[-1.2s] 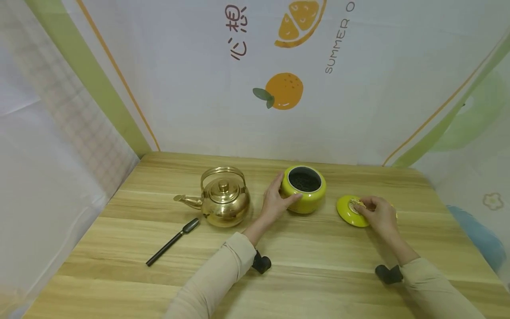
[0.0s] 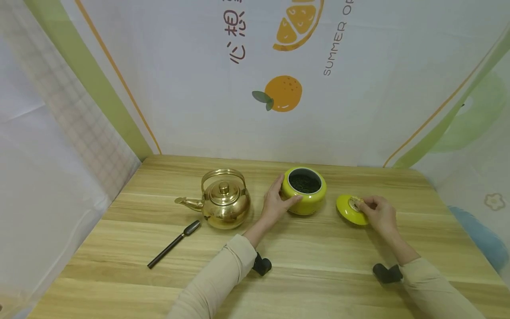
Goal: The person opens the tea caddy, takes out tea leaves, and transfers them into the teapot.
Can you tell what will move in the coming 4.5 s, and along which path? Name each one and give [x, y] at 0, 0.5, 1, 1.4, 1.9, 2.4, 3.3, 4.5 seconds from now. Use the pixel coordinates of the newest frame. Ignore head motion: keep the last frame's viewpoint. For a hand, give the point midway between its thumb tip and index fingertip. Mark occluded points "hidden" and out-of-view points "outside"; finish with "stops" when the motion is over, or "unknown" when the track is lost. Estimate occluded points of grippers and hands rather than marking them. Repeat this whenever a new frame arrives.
yellow tea caddy lid: [352, 209] [342, 189] [311, 177] [304, 178] stops
right hand: [358, 203] [347, 183] [316, 171] [306, 170] stops

